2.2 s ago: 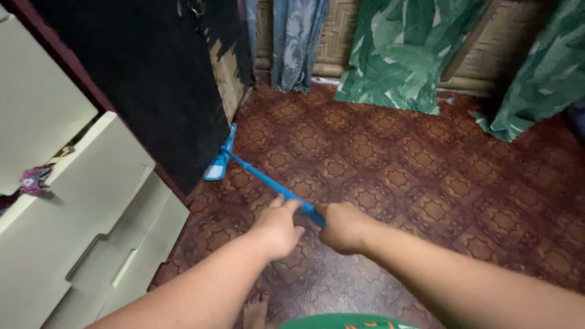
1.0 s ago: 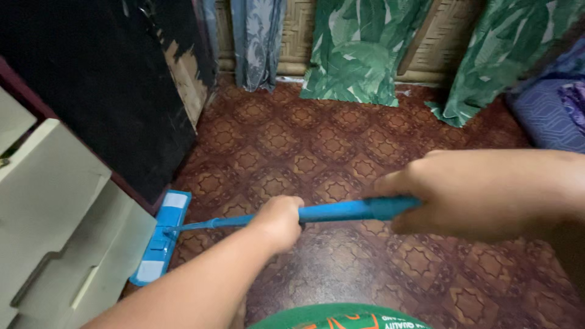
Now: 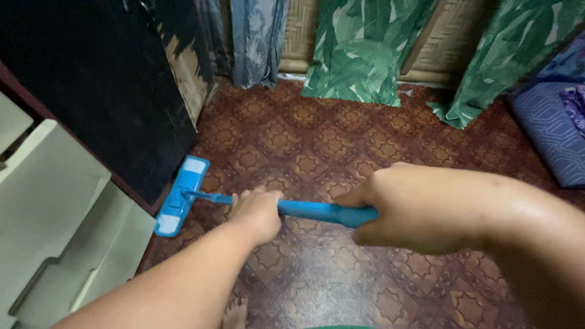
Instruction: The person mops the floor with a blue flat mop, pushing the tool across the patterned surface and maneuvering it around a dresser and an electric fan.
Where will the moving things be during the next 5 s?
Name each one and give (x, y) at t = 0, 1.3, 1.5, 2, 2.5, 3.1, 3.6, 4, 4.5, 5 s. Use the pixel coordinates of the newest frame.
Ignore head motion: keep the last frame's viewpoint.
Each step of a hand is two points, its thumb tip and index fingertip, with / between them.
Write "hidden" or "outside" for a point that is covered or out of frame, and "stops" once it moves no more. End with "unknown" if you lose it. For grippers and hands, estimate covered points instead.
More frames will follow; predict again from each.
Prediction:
blue flat mop: (221, 199) (301, 192) (309, 184) (275, 170) (274, 154) (352, 203) (307, 197) (302, 192) (336, 133) (358, 121)
left hand: (275, 213)/(283, 206) (354, 215)/(345, 208) (359, 212)/(354, 202) (302, 192)/(316, 182) (281, 188)/(302, 157) (336, 216)/(344, 198) (283, 208)/(287, 195) (287, 202)/(285, 195) (314, 154)/(317, 151) (333, 145)/(334, 139)
right hand: (363, 240)/(346, 222) (447, 250)/(440, 243) (437, 251)/(430, 237) (307, 200)/(318, 199) (310, 182)/(319, 185) (537, 181)/(551, 182) (422, 220)/(423, 202) (415, 154)/(433, 158) (540, 23)/(509, 44) (519, 29)/(510, 47)

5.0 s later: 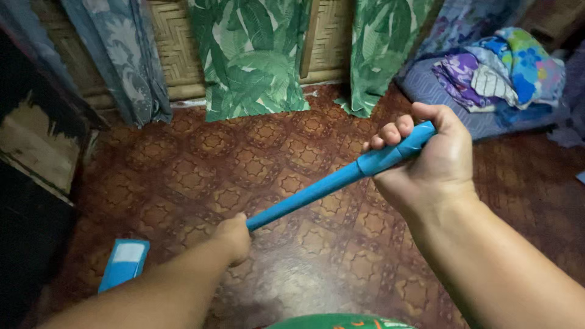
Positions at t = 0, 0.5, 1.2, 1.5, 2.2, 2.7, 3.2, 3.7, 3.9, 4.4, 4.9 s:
blue flat mop: (258, 221) (346, 183) (363, 191) (290, 193) (192, 218) (312, 168) (300, 167) (172, 232) (187, 230) (304, 201) (260, 215)
left hand: (241, 233)/(242, 221) (321, 199)/(316, 191) (334, 201)/(334, 201) (271, 209)/(268, 202) (249, 220)/(243, 209) (349, 184)/(339, 177) (332, 188)/(326, 177) (212, 247)/(206, 232) (228, 234)/(220, 210) (377, 197)/(362, 186) (309, 220)/(303, 210)
right hand: (422, 101)/(419, 127) (576, 80)/(567, 105) outside (445, 137)/(438, 158) (314, 186)/(309, 187) (437, 172)/(435, 175) (424, 168)/(413, 167) (289, 213)/(274, 201) (308, 190)/(296, 183) (508, 115)/(507, 133) (416, 170)/(410, 177)

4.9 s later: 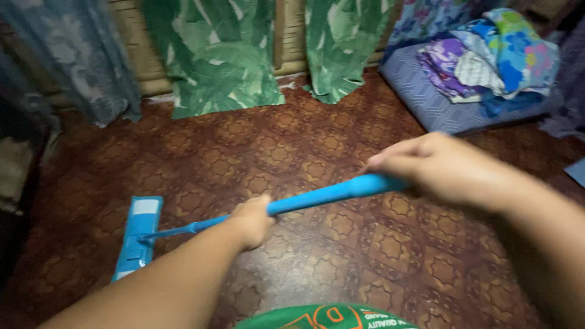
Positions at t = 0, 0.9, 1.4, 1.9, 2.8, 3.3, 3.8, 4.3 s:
blue flat mop: (210, 223) (129, 272) (271, 220) (226, 260) outside (163, 297) (303, 210) (312, 209)
left hand: (274, 221)/(269, 210) (195, 258)/(182, 246) (348, 210)/(332, 199) (292, 240)/(283, 233) (169, 317)/(151, 303) (230, 266)/(212, 249) (364, 203)/(343, 186) (364, 205)/(356, 194)
right hand: (377, 167)/(373, 175) (260, 210)/(267, 209) (539, 79)/(539, 102) (444, 121)/(436, 133) (213, 308)/(221, 272) (340, 220)/(337, 210) (528, 126)/(517, 118) (514, 121)/(514, 131)

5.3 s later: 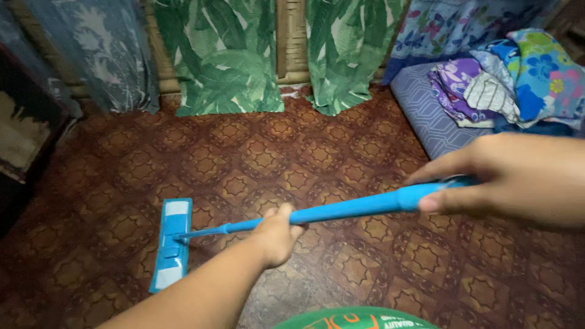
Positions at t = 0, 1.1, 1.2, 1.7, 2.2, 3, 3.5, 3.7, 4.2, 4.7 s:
blue flat mop: (243, 226) (188, 171) (176, 168) (135, 164) (221, 132) (286, 115) (248, 108) (230, 100) (181, 87) (179, 83)
left hand: (303, 229)/(295, 217) (251, 188)/(222, 163) (234, 185)/(207, 158) (190, 204)/(169, 175) (271, 154)/(260, 127) (334, 126)/(329, 117) (290, 126)/(282, 109) (280, 118)/(276, 108) (233, 105)/(228, 94) (220, 108)/(227, 89)
right hand: (420, 216)/(416, 197) (252, 172)/(261, 171) (229, 168)/(242, 168) (199, 157)/(210, 160) (302, 122)/(307, 123) (420, 75)/(422, 81) (326, 91)/(328, 94) (301, 91)/(298, 94) (237, 84)/(238, 84) (230, 94)/(231, 96)

